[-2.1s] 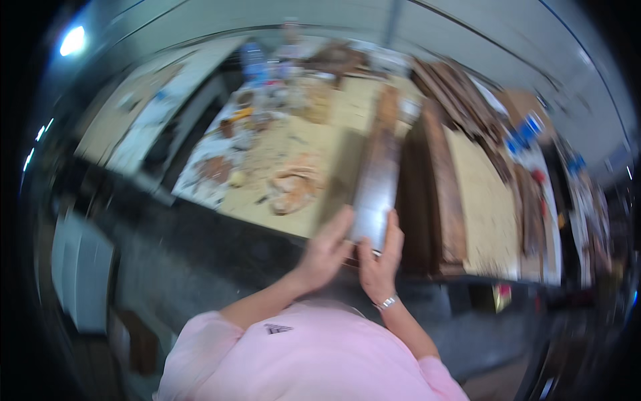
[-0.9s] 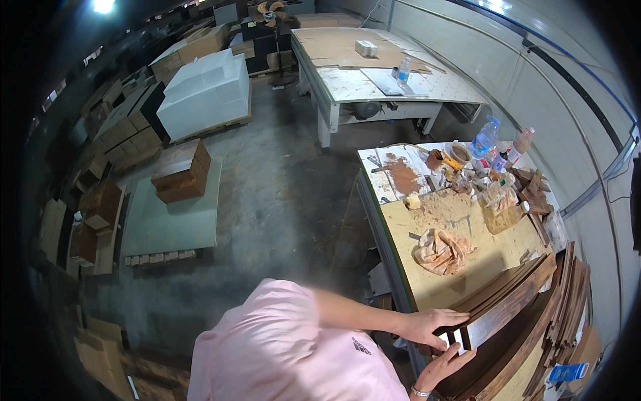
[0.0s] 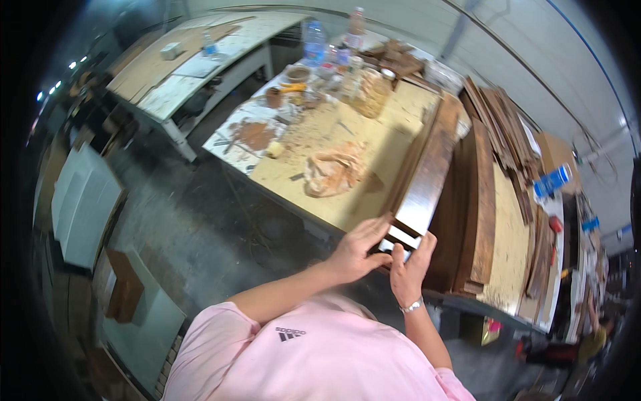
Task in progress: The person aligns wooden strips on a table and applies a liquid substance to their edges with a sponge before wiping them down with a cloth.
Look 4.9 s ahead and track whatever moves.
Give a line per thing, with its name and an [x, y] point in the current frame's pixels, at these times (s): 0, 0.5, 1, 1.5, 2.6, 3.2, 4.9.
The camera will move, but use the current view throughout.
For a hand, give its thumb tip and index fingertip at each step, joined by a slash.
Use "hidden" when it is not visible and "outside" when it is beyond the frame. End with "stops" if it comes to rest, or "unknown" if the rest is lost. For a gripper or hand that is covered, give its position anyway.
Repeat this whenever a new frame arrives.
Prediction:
stack of dark wooden strips: [425, 175] [420, 181] [426, 179] [432, 176] [423, 187] [422, 191] [415, 197]
left hand: [390, 257]/[388, 220] [385, 253]/[385, 217] [396, 261]/[394, 215] [402, 254]/[395, 212] [377, 263]/[377, 228] [374, 272]/[374, 230] [366, 266]/[369, 238]
right hand: [395, 244]/[418, 225] [394, 250]/[419, 230] [411, 252]/[430, 237] [414, 242]/[428, 233] [381, 266]/[398, 249] [378, 265]/[406, 245] [373, 266]/[390, 251]

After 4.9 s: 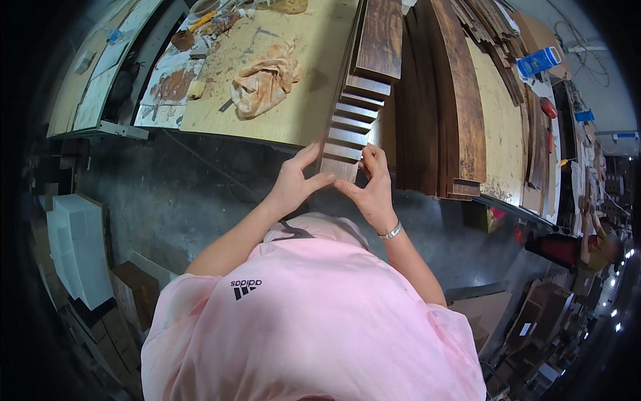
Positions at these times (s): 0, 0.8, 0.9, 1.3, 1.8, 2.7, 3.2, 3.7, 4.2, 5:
stack of dark wooden strips: [369, 72] [368, 71] [366, 70] [366, 68] [362, 67] [358, 62] [359, 56] stops
left hand: [332, 171]/[325, 136] [330, 170]/[323, 135] [329, 169]/[321, 137] [326, 160]/[326, 144] [325, 157]/[325, 152] [325, 156]/[328, 150] [328, 163]/[325, 148] [327, 157]/[326, 151] stops

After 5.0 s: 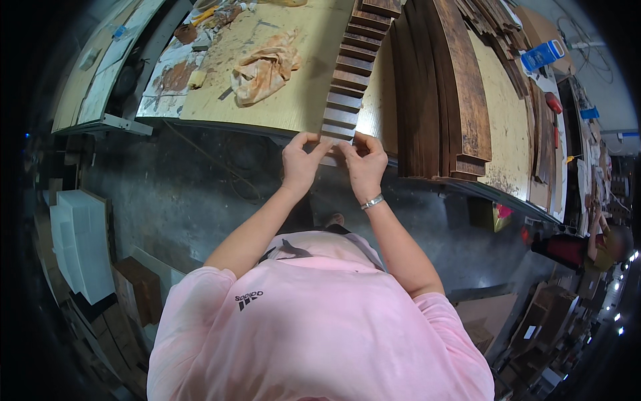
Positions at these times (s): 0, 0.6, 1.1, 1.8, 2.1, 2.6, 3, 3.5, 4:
stack of dark wooden strips: [360, 44] [359, 52] [355, 56] [357, 54] [356, 55] [358, 49] [361, 47] [361, 46] [350, 30]
left hand: [327, 145]/[320, 138] [329, 154]/[324, 129] [325, 165]/[321, 139] [325, 148]/[323, 133] [326, 152]/[323, 132] [326, 139]/[320, 109] [324, 140]/[318, 120] [325, 142]/[322, 133] [367, 158]/[367, 146]
right hand: [340, 145]/[353, 134] [342, 150]/[349, 137] [333, 163]/[349, 136] [336, 148]/[347, 133] [334, 156]/[347, 132] [340, 141]/[355, 112] [344, 142]/[355, 122] [338, 151]/[349, 131] [444, 185]/[440, 179]

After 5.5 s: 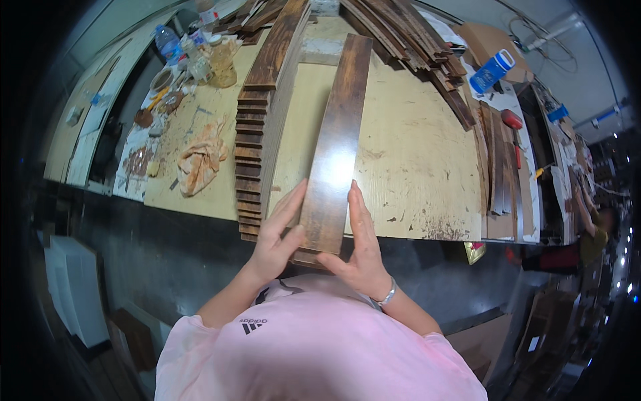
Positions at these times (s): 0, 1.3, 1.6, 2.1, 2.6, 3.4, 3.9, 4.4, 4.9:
stack of dark wooden strips: [337, 150] [342, 157] [346, 155] [344, 167] [344, 158] [346, 159] [346, 150] stops
left hand: [303, 229]/[302, 183] [298, 186]/[314, 171] [316, 190]/[331, 174] [330, 265]/[319, 210] [327, 244]/[319, 204] [326, 246]/[315, 213] [323, 242]/[316, 216] stops
right hand: [315, 256]/[354, 188] [375, 186]/[340, 179] [371, 188]/[331, 179] [337, 253]/[363, 206] [344, 239]/[363, 203] [343, 243]/[351, 217] [342, 240]/[349, 219] [347, 235]/[350, 230] [343, 238]/[346, 223]

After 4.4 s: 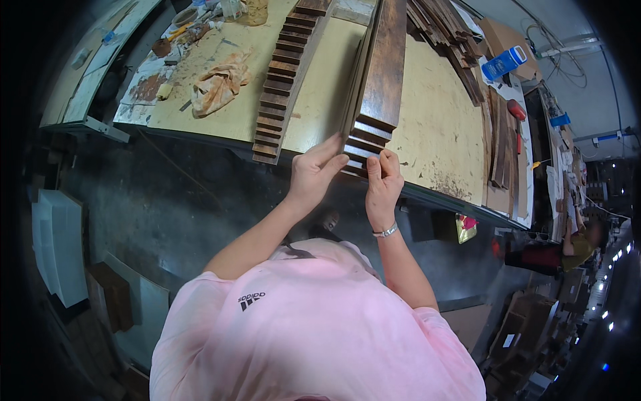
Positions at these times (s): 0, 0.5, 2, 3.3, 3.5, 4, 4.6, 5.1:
left hand: [344, 158]/[338, 137] [345, 161]/[338, 139] [336, 167]/[330, 149] [333, 160]/[328, 150] [331, 162]/[325, 149] [331, 163]/[327, 150] stops
right hand: [371, 156]/[371, 156] [365, 160]/[366, 151] [358, 166]/[358, 164] [352, 169]/[354, 165] [353, 170]/[353, 172] [353, 170]/[356, 170] [346, 171]/[350, 171] [344, 171]/[350, 168]

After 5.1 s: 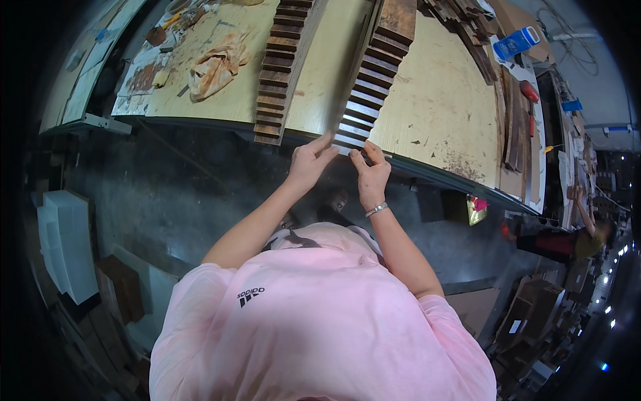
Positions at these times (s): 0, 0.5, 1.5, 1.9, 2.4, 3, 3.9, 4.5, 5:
stack of dark wooden strips: [383, 54] [381, 52] [380, 54] [379, 54] [377, 55] [385, 39] [386, 28] [386, 28] [390, 18]
stained orange-white cloth: [217, 68] [217, 68] [217, 68] [217, 68] [217, 68] [217, 68] [218, 64] [244, 52] [244, 52]
small yellow sponge: [160, 78] [160, 78] [160, 78] [160, 78] [160, 78] [160, 78] [160, 78] [164, 78] [195, 65]
left hand: [335, 145]/[333, 133] [334, 144]/[331, 132] [336, 147]/[329, 138] [337, 151]/[330, 132] [337, 152]/[332, 134] [330, 151]/[327, 139] [199, 97]/[187, 90] [169, 87]/[160, 80] [195, 74]/[188, 69]
right hand: [352, 150]/[358, 147] [352, 145]/[359, 140] [345, 152]/[355, 144] [343, 157]/[353, 142] [341, 160]/[349, 145] [358, 149]/[359, 146] [449, 94]/[447, 85] [470, 61]/[470, 55] [397, 25]/[426, 35]

